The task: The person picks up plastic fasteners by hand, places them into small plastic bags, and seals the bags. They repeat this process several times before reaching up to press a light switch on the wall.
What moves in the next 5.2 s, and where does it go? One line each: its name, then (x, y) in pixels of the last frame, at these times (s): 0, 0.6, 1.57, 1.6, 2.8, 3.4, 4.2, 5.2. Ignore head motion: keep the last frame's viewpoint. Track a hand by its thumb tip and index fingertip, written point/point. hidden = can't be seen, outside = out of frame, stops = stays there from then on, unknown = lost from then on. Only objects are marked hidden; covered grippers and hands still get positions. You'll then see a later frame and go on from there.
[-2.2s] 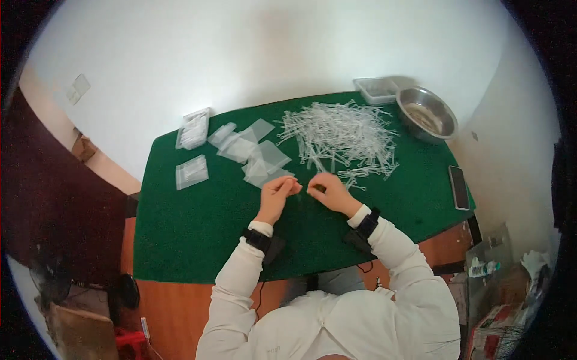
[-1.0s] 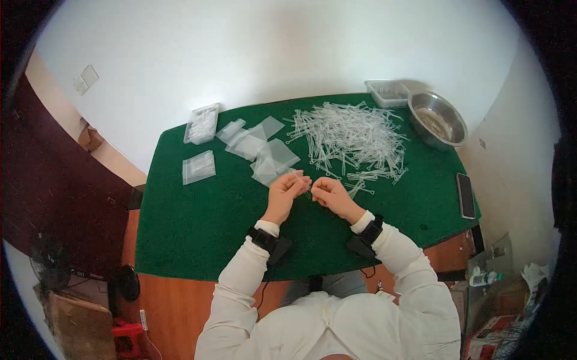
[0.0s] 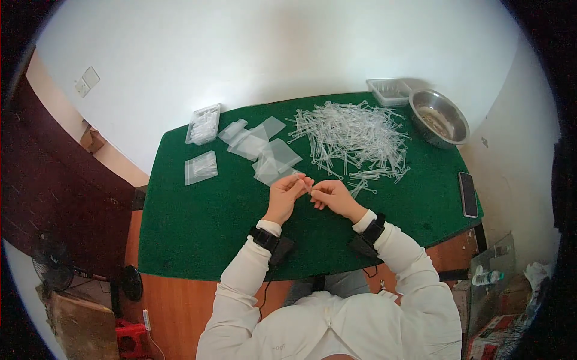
bunch of clear plastic fasteners: (307, 185) (306, 182) (313, 174) (315, 172) (331, 197) stops
left hand: (300, 181)/(304, 176) (297, 177)/(301, 174) (174, 197)/(176, 197) (173, 198)/(174, 197) (92, 110)/(84, 109) (93, 94)/(84, 94) (90, 94)/(83, 93) (105, 110)/(100, 111)
right hand: (313, 193)/(311, 195) (314, 192)/(313, 196) (321, 184)/(322, 188) (321, 182)/(322, 186) (335, 206)/(337, 209) (337, 205)/(339, 208) (338, 208)/(339, 210) (339, 209)/(342, 214)

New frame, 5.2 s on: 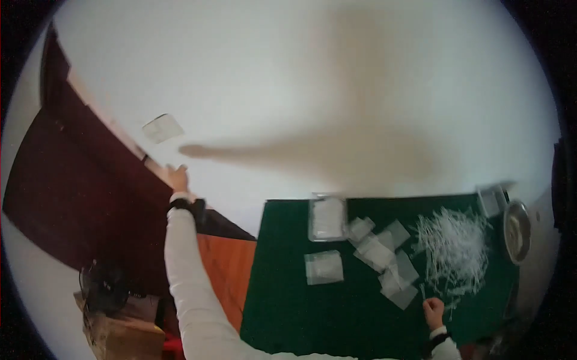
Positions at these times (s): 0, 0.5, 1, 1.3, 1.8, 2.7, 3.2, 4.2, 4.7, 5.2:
bunch of clear plastic fasteners: (424, 295) (417, 295) (417, 297) (416, 293) (419, 284) (408, 292) (398, 303) (407, 298) (407, 302) (403, 299)
left hand: (185, 165)/(176, 161) (217, 207)/(203, 192) (275, 255)/(267, 235) (336, 298)/(338, 282) (392, 331)/(397, 318) (394, 313)/(396, 301) (396, 296)/(398, 292) (405, 299)/(407, 293) (404, 301)/(408, 296) (403, 297)/(405, 292)
right hand: (425, 304)/(426, 308) (420, 303)/(419, 306) (419, 305)/(418, 305) (418, 301)/(417, 302) (419, 291)/(417, 293) (409, 297)/(408, 298) (403, 307)/(400, 309) (408, 307)/(407, 306) (407, 311)/(405, 313) (437, 280)/(439, 281)

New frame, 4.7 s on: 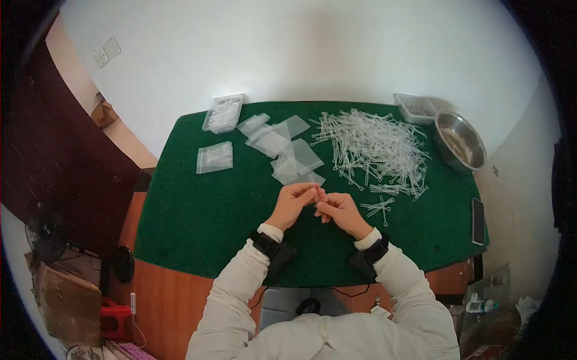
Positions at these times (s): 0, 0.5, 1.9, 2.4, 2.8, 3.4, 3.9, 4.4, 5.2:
bunch of clear plastic fasteners: (316, 193) (311, 189) (326, 211) (325, 209) (325, 207) (309, 188) (308, 191) (305, 190) (324, 208)
clear plastic fastener: hidden hidden hidden hidden hidden hidden (339, 177) (316, 213) (325, 207)
left hand: (312, 190)/(318, 187) (309, 184)/(313, 182) (325, 210)/(331, 209) (326, 207)/(332, 206) (324, 204)/(330, 203) (305, 184)/(308, 180) (307, 185)/(311, 181) (301, 183)/(305, 180) (325, 204)/(330, 202)
right hand: (319, 206)/(319, 210) (359, 177)/(362, 178) (329, 203)/(333, 192) (328, 199)/(331, 191) (331, 195)/(332, 192) (351, 180)/(357, 180) (354, 180)/(357, 180) (332, 198)/(328, 193) (335, 194)/(334, 189)

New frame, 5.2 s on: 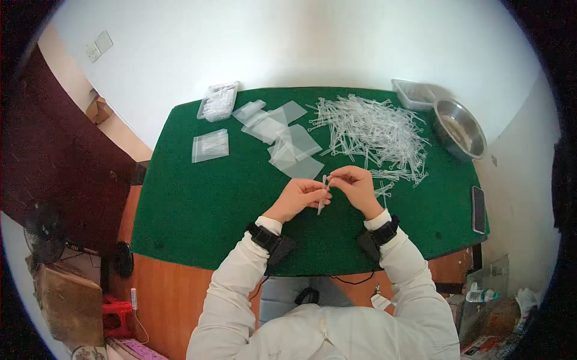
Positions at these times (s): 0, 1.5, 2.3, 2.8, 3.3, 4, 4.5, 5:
bunch of clear plastic fasteners: (323, 195) (321, 189) (316, 183) (312, 179) (313, 180) (315, 181) (323, 193) (325, 193)
clear plastic fastener: hidden hidden (348, 169) (346, 163) (318, 178) hidden hidden hidden
right hand: (333, 181)/(333, 175) (332, 180)/(333, 170) (354, 173)/(357, 169) (351, 171)/(354, 171) (325, 184)/(325, 186) (322, 191)/(323, 191) (327, 185)/(327, 184) (327, 184)/(327, 184)

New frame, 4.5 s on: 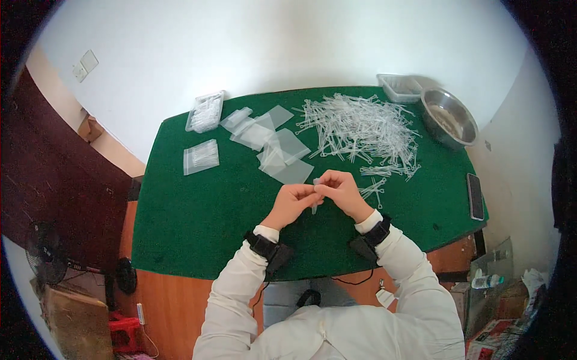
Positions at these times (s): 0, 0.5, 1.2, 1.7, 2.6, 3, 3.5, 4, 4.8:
bunch of clear plastic fasteners: (316, 195) (317, 196) (314, 196) (316, 197) (307, 188) (302, 184) (299, 181) (303, 181) (304, 183)
clear plastic fastener: hidden hidden hidden hidden (342, 178) (335, 169) (318, 164) (306, 181) hidden
left hand: (317, 196)/(321, 193) (316, 195)/(322, 191) (315, 195)/(318, 192) (317, 197)/(320, 193) (307, 186)/(312, 182) (302, 180)/(306, 178) (296, 177)/(301, 175) (298, 180)/(303, 177) (304, 184)/(309, 181)
right hand: (318, 187)/(319, 186) (318, 186)/(319, 186) (320, 186)/(320, 187) (350, 165)/(353, 154) (350, 172)/(347, 168) (350, 170)/(351, 167) (328, 173)/(327, 174) (317, 186)/(315, 188) (315, 191)/(315, 192)

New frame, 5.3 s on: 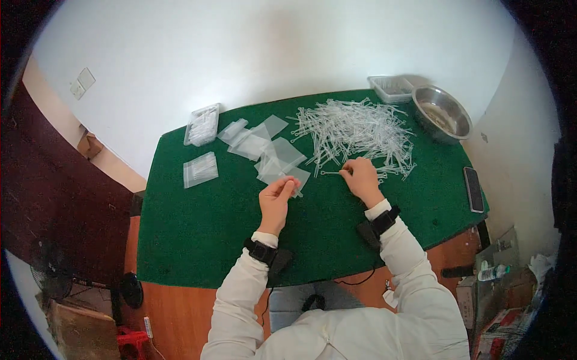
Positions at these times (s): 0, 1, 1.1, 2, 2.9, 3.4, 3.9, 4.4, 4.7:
bunch of clear plastic fasteners: (291, 184) (298, 188) (299, 190) (306, 192) (300, 189) (300, 189) (299, 188) (300, 189) (305, 192)
clear plastic fastener: (335, 173) (311, 183) (308, 188) hidden hidden hidden hidden hidden hidden
clear plastic fastener: hidden hidden hidden hidden hidden (350, 167) (332, 162) (309, 181) (308, 189)
left hand: (290, 183)/(294, 179) (295, 185)/(301, 182) (297, 187)/(303, 184) (303, 193)/(308, 191) (298, 186)/(302, 183) (299, 186)/(302, 184) (297, 186)/(302, 183) (298, 187)/(304, 186) (302, 190)/(308, 188)
right hand: (344, 172)/(347, 170) (316, 188)/(320, 193) (315, 192)/(318, 197) (312, 198)/(316, 201) (348, 171)/(354, 168) (354, 172)/(357, 161) (335, 173)/(334, 170) (317, 191)/(314, 192) (316, 192)/(313, 196)

